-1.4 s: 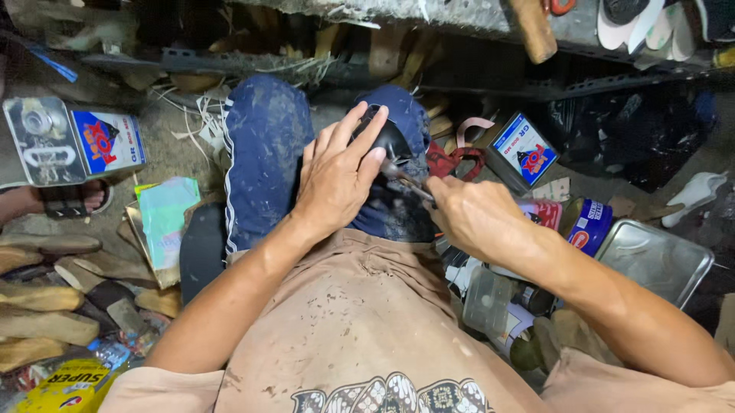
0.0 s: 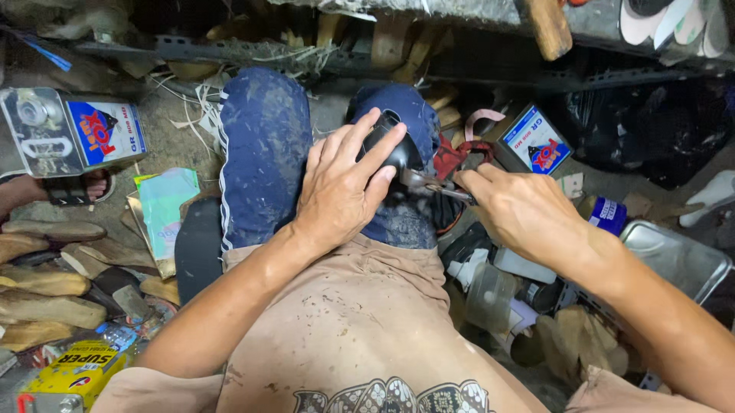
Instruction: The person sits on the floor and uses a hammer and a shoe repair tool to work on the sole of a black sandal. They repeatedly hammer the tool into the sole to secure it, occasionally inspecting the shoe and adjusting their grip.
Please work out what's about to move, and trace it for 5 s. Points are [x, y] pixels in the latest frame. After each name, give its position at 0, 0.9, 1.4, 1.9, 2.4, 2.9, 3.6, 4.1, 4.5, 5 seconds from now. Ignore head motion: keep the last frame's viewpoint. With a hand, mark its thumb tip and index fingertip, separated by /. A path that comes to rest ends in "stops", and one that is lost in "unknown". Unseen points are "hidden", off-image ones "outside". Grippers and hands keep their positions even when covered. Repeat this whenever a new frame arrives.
black shoe on a wooden last: [393, 147] [390, 143] [394, 142] [396, 147] [389, 141] [395, 143] [391, 151] [377, 141] [380, 144] [375, 136]
metal pincers with dark handles: [439, 188] [427, 196] [432, 183] [427, 200] [426, 180] [421, 187] [406, 234] [398, 273] stops
cobbler's hammer with wooden handle: [548, 23] [548, 23] [548, 23] [548, 23] [548, 23] [548, 23] [548, 23] [508, 111] [484, 164] [500, 115]
left hand: [390, 170]/[403, 130] [392, 165]/[401, 122] [389, 162]/[402, 122] [397, 170]/[408, 128] [387, 153]/[397, 114] [392, 159]/[401, 120] [400, 163]/[400, 117] [394, 157]/[373, 96] [410, 160]/[340, 81] [397, 156]/[333, 75]
right hand: [478, 210]/[467, 191] [449, 224]/[445, 205] [452, 203]/[447, 199] [450, 231]/[442, 201] [434, 198]/[422, 199] [433, 203]/[426, 196] [407, 253]/[388, 223] outside [439, 172]/[436, 142] [454, 139]/[455, 172]

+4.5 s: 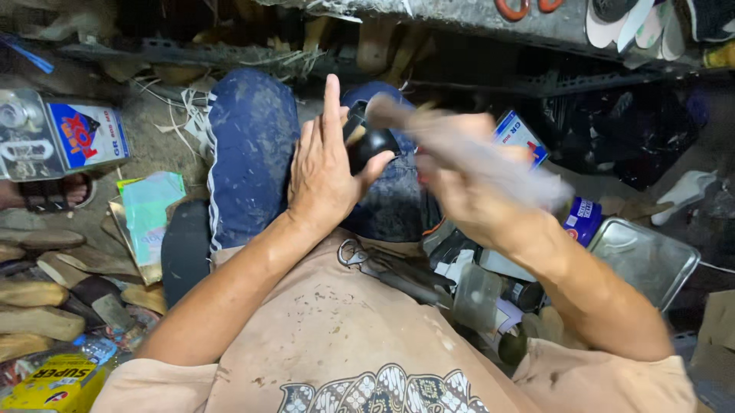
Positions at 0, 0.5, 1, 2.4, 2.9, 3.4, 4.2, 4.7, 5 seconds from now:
black shoe on a wooden last: [367, 140] [363, 133] [347, 177] [349, 185] [340, 171] [313, 181] [324, 179] [341, 167] [337, 177]
cobbler's hammer with wooden handle: [465, 155] [478, 110] [437, 141] [417, 183] [474, 192] [430, 184] [422, 180] [450, 186] [441, 186]
left hand: [396, 155]/[328, 79] [384, 152]/[321, 74] [368, 141]/[350, 101] [366, 144]/[354, 100] [360, 184]/[329, 126] [356, 179]/[325, 130] [356, 187]/[335, 132] [357, 188]/[335, 132] [360, 189]/[318, 149]
right hand: [424, 163]/[420, 135] [438, 134]/[439, 166] [413, 164]/[410, 171] [408, 177]/[410, 188] [453, 182]/[441, 151] [383, 171]/[382, 158] [411, 175]/[406, 166] [410, 189]/[410, 184] [409, 180]/[407, 168]

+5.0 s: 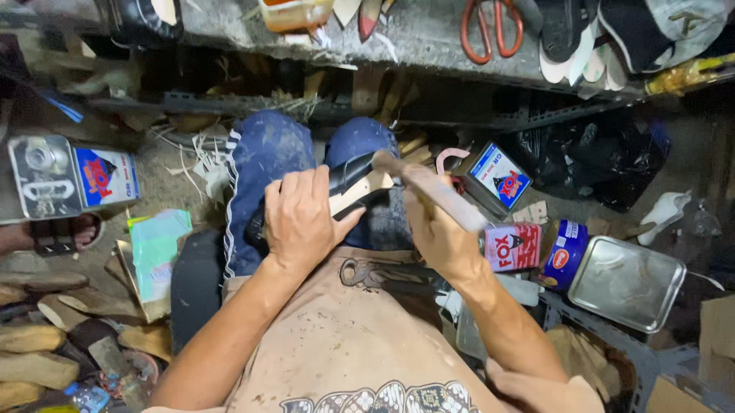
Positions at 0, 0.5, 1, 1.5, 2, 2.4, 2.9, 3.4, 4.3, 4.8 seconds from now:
black shoe on a wooden last: [339, 195] [333, 194] [345, 179] [348, 182] [352, 187] [358, 181] [370, 183] [343, 201] [326, 260] [339, 257]
cobbler's hammer with wooden handle: [430, 193] [389, 205] [456, 206] [442, 194] [455, 194] [460, 196] [508, 198] [482, 254] outside [461, 43]
left hand: [359, 206]/[321, 171] [356, 205]/[318, 168] [376, 195]/[338, 159] [379, 198]/[341, 167] [385, 204]/[348, 145] [387, 200]/[346, 131] [363, 218]/[364, 143] [333, 234]/[333, 155] [331, 277]/[282, 217] [334, 271]/[308, 214]
right hand: [402, 192]/[400, 181] [391, 199]/[388, 188] [436, 209]/[433, 209] [423, 204]/[420, 187] [431, 195]/[438, 214] [453, 190]/[445, 218] [471, 200]/[468, 237] [447, 249]/[437, 238] [435, 53]/[447, 14] [345, 276]/[343, 235]

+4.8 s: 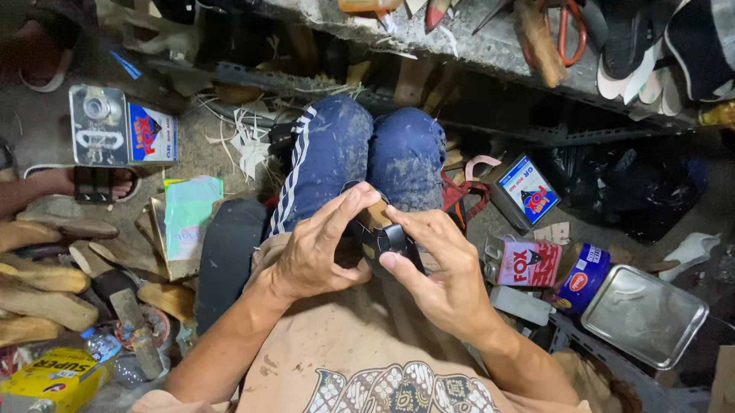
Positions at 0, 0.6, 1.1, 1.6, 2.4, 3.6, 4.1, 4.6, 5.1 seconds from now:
black shoe on a wooden last: [381, 235] [340, 200] [313, 166] [276, 189] [331, 172] [348, 173] [327, 164] [326, 169] [315, 168]
metal pincers with dark handles: [415, 270] [415, 270] [415, 270] [428, 268] [448, 265] [374, 252] [361, 230] [355, 241] [345, 236]
left hand: [369, 250]/[360, 188] [340, 222]/[296, 137] [314, 180]/[278, 118] [268, 184]/[259, 154] [335, 173]/[307, 115] [308, 135]/[332, 127] [287, 108]/[312, 119] [283, 122]/[304, 125] [273, 128]/[289, 128]
right hand: [386, 254]/[389, 214] [387, 243]/[411, 175] [322, 149]/[323, 137] [296, 203]/[281, 188] [458, 273]/[429, 272] [383, 281]/[373, 289] [365, 254]/[373, 270] [361, 259]/[363, 272] [354, 251]/[343, 238]

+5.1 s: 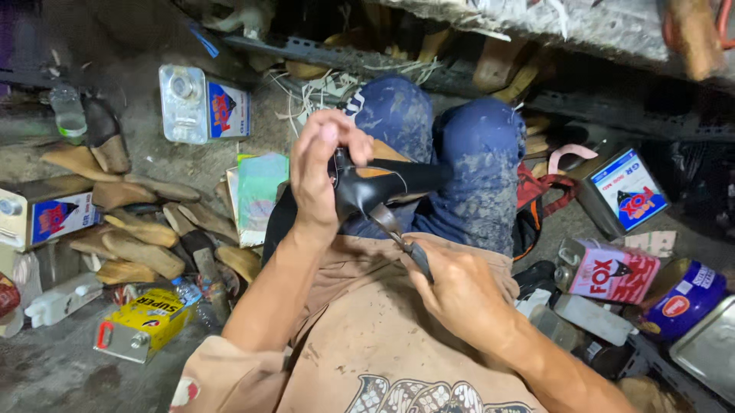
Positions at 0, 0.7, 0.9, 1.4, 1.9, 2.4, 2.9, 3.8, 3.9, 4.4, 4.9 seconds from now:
black shoe on a wooden last: [379, 181] [388, 178] [389, 178] [390, 186] [395, 185] [461, 168] [462, 163] [391, 190] [398, 205] [445, 248] [394, 196]
metal pincers with dark handles: [404, 241] [389, 231] [394, 219] [395, 234] [464, 277] [470, 283] [470, 283] [470, 283] [470, 283] [468, 285] [508, 281]
cobbler's hammer with wooden handle: [695, 32] [695, 32] [695, 32] [695, 32] [695, 32] outside [432, 221] outside outside [679, 32] [679, 32]
left hand: [338, 138]/[354, 135] [351, 191]/[357, 154] [352, 191]/[357, 158] [368, 206]/[369, 173] [354, 190]/[350, 160] [409, 152]/[416, 135] [435, 178]/[418, 130] [398, 221]/[388, 131] [408, 232]/[393, 133] [440, 261]/[442, 193] [414, 221]/[398, 157]
right hand: [412, 264]/[402, 248] [405, 252]/[389, 228] [413, 243]/[401, 239] [416, 259]/[408, 241] [479, 281]/[488, 261] [667, 12]/outside [482, 198]/[480, 181] outside [659, 0]/outside [477, 282]/[484, 278] [512, 263]/[505, 253]

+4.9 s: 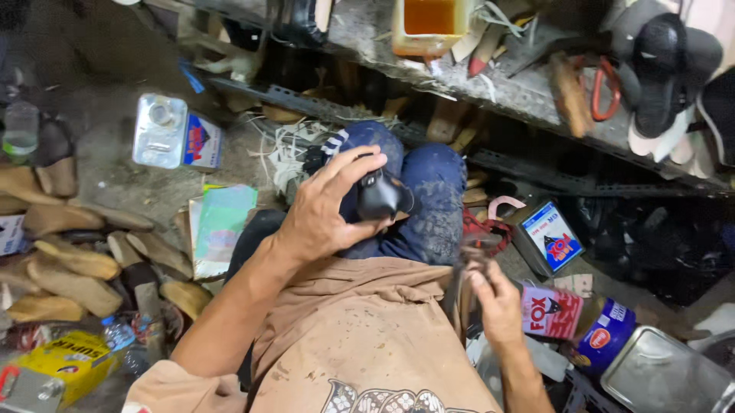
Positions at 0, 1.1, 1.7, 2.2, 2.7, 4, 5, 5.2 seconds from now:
black shoe on a wooden last: [377, 195] [429, 255] [418, 241] [371, 199] [370, 194] [374, 184] [397, 207] [395, 218]
metal pincers with dark handles: [465, 293] [491, 237] [478, 228] [498, 217] [396, 219] [442, 198] [434, 238] [427, 255]
left hand: [392, 220]/[383, 160] [427, 297]/[452, 254] [413, 291]/[452, 251] [386, 216]/[377, 155] [351, 198]/[370, 159] [342, 168]/[361, 145] [393, 223]/[407, 189] [392, 228]/[403, 196]
right hand: [467, 278]/[461, 271] [445, 281]/[456, 253] [443, 279]/[458, 257] [472, 241]/[472, 235] [402, 237]/[383, 225] [459, 221]/[447, 206] [495, 250]/[483, 239] [495, 278]/[472, 263]

